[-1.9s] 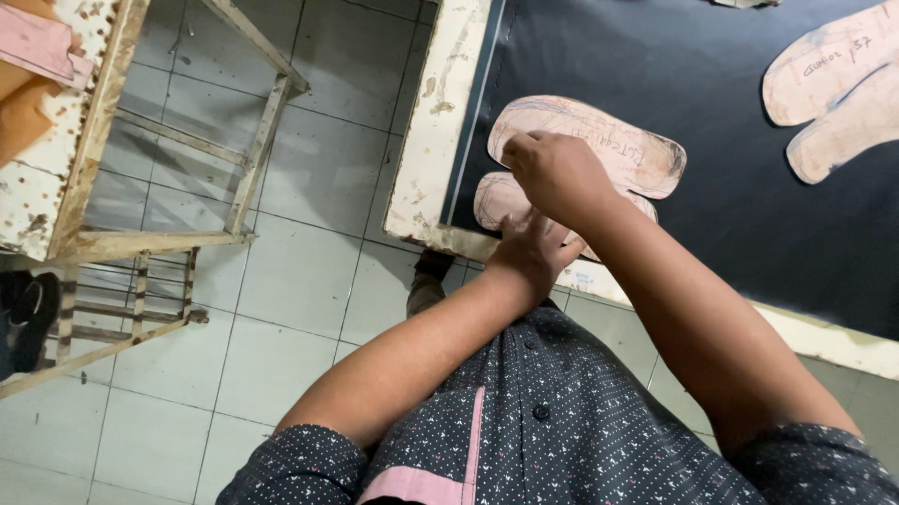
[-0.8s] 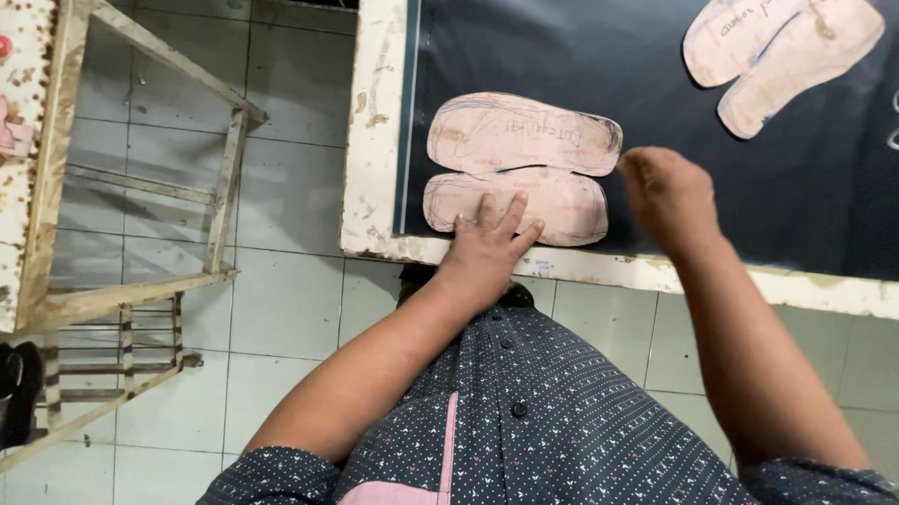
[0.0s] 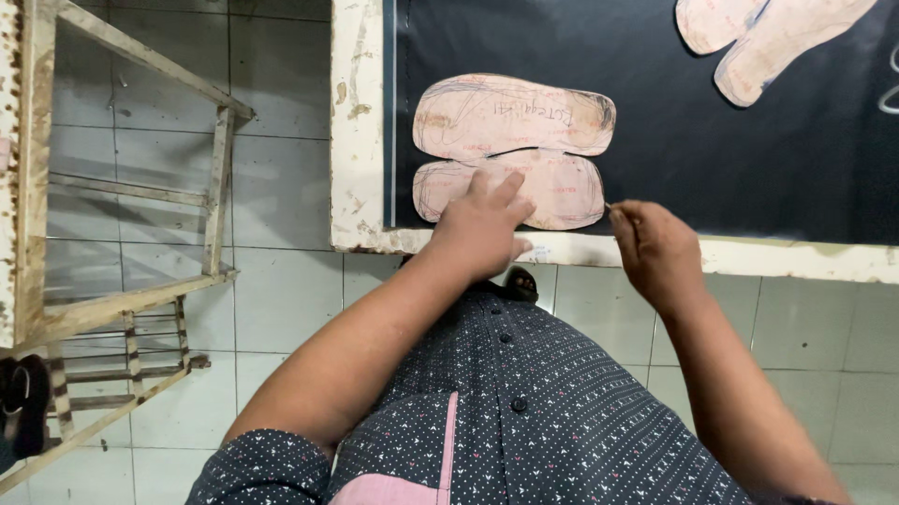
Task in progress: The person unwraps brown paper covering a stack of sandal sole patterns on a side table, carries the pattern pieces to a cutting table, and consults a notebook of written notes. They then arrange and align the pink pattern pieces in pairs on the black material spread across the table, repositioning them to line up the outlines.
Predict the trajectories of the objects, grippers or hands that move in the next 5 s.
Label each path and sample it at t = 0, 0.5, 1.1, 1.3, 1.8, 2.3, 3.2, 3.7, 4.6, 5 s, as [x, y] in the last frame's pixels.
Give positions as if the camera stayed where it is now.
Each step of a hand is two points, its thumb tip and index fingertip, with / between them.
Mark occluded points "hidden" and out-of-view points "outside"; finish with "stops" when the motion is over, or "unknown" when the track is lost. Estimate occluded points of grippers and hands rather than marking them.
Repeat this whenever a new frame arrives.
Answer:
pink sole pattern pair with pen-scribbled edges: [511, 151] [515, 149] [518, 148] [520, 150] [514, 150] [512, 147] [519, 168] [583, 201] [526, 7] outside
thin yellowish marking pen: [611, 206] [548, 228] [539, 193] [536, 181] [529, 151] [508, 151] [613, 220] [686, 255] [645, 61] [650, 59]
left hand: [527, 250]/[531, 203] [526, 198]/[546, 188] [535, 143]/[524, 179] [533, 144]/[525, 178] [495, 231]/[509, 195] [494, 225]/[511, 187] [486, 226]/[490, 193] outside [429, 19]/outside [428, 72]/[419, 20]
right hand: [614, 215]/[622, 210] [549, 239]/[551, 228] [446, 233]/[434, 219] [438, 228]/[429, 213] [546, 155]/[545, 150] [519, 151]/[524, 145] [588, 220]/[590, 223] [658, 248]/[651, 250] [613, 63]/[626, 51] [612, 63]/[625, 61]

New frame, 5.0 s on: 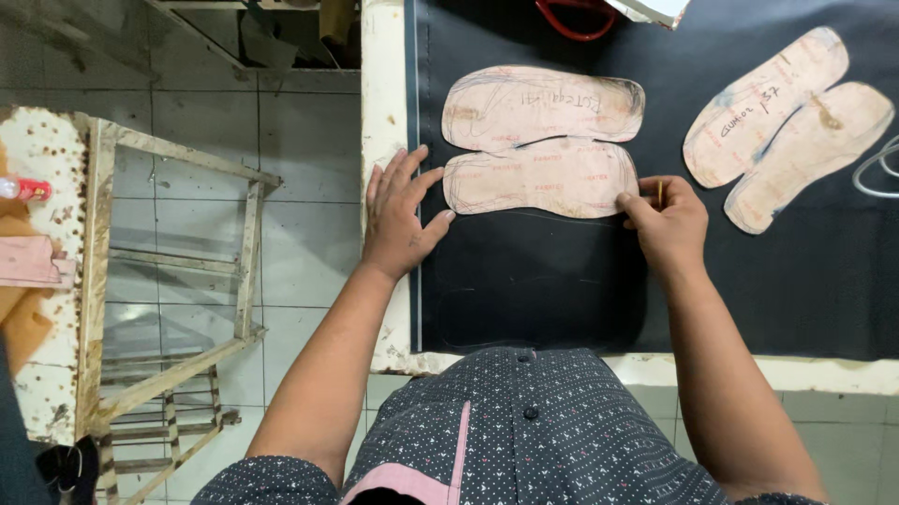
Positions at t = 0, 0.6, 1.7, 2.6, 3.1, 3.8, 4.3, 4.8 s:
left hand: [450, 217]/[441, 174] [448, 215]/[440, 173] [448, 210]/[441, 174] [558, 258]/[555, 213] [565, 259]/[560, 223] [560, 257]/[559, 231] [565, 252]/[569, 219] [567, 263]/[562, 223]
right hand: [623, 195]/[636, 190] [624, 194]/[631, 186] [623, 199]/[633, 191] [561, 182]/[556, 172] [507, 213]/[501, 201] [493, 209]/[497, 201] [459, 211]/[460, 204] [475, 149]/[474, 146]

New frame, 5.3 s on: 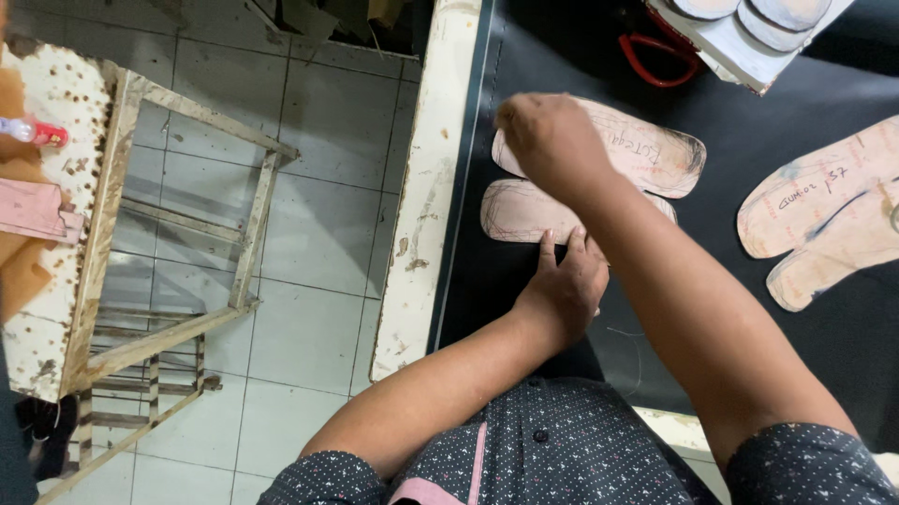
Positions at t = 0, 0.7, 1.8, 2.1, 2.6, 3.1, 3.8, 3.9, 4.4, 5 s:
pink sole pattern pair marked 37 with brown stain: [826, 210] [826, 210] [826, 210] [826, 210] [826, 210] [826, 210] [825, 212] [821, 213] [822, 205] [863, 29]
thin yellowish marking pen: hidden [714, 163] [631, 276] [635, 253] [643, 213] [635, 192] [779, 279] [796, 289] hidden hidden
left hand: [598, 305]/[600, 251] [592, 310]/[602, 251] [600, 213]/[596, 226] [589, 184]/[592, 219] [573, 264]/[592, 240] [575, 258]/[592, 236] [572, 258]/[586, 228] [573, 256]/[585, 224] [571, 250]/[580, 214] [521, 227]/[496, 185]
right hand: [504, 121]/[508, 122] [722, 163]/[729, 166] [631, 280]/[638, 273] [538, 263]/[539, 252] [628, 210]/[621, 201] [618, 183]/[623, 182] [758, 277]/[832, 280] [762, 273]/[833, 278] [748, 275]/[829, 278] outside/[888, 153]

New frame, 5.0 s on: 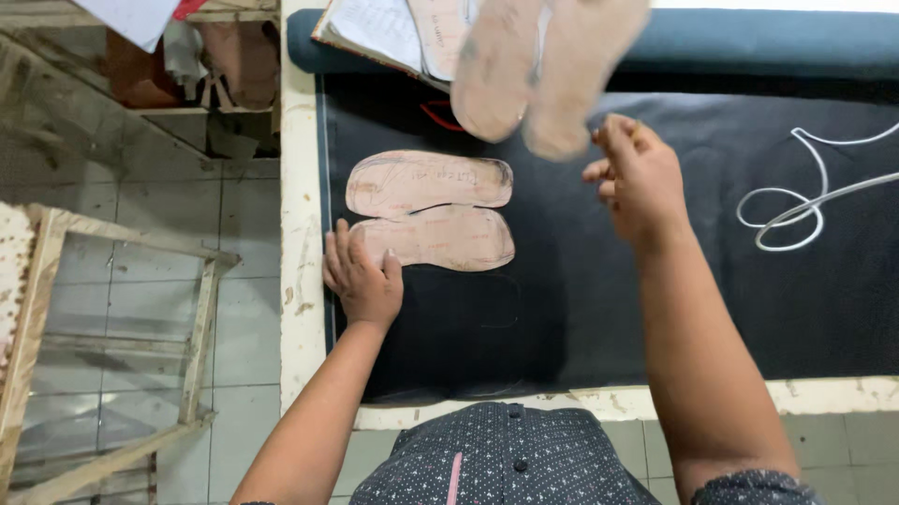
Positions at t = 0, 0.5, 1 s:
pink sole pattern pair with pen-scribbled edges: [430, 209] [454, 227] [624, 305]
pink sole pattern pair marked 37 with brown stain: [545, 59] [460, 83] hidden
thin yellowish marking pen: hidden [546, 244] [731, 338]
left hand: [390, 257]/[358, 227] [429, 285]/[398, 252] [518, 384]/[504, 357]
right hand: [608, 133]/[602, 133] [525, 255]/[522, 252] [705, 344]/[696, 316]

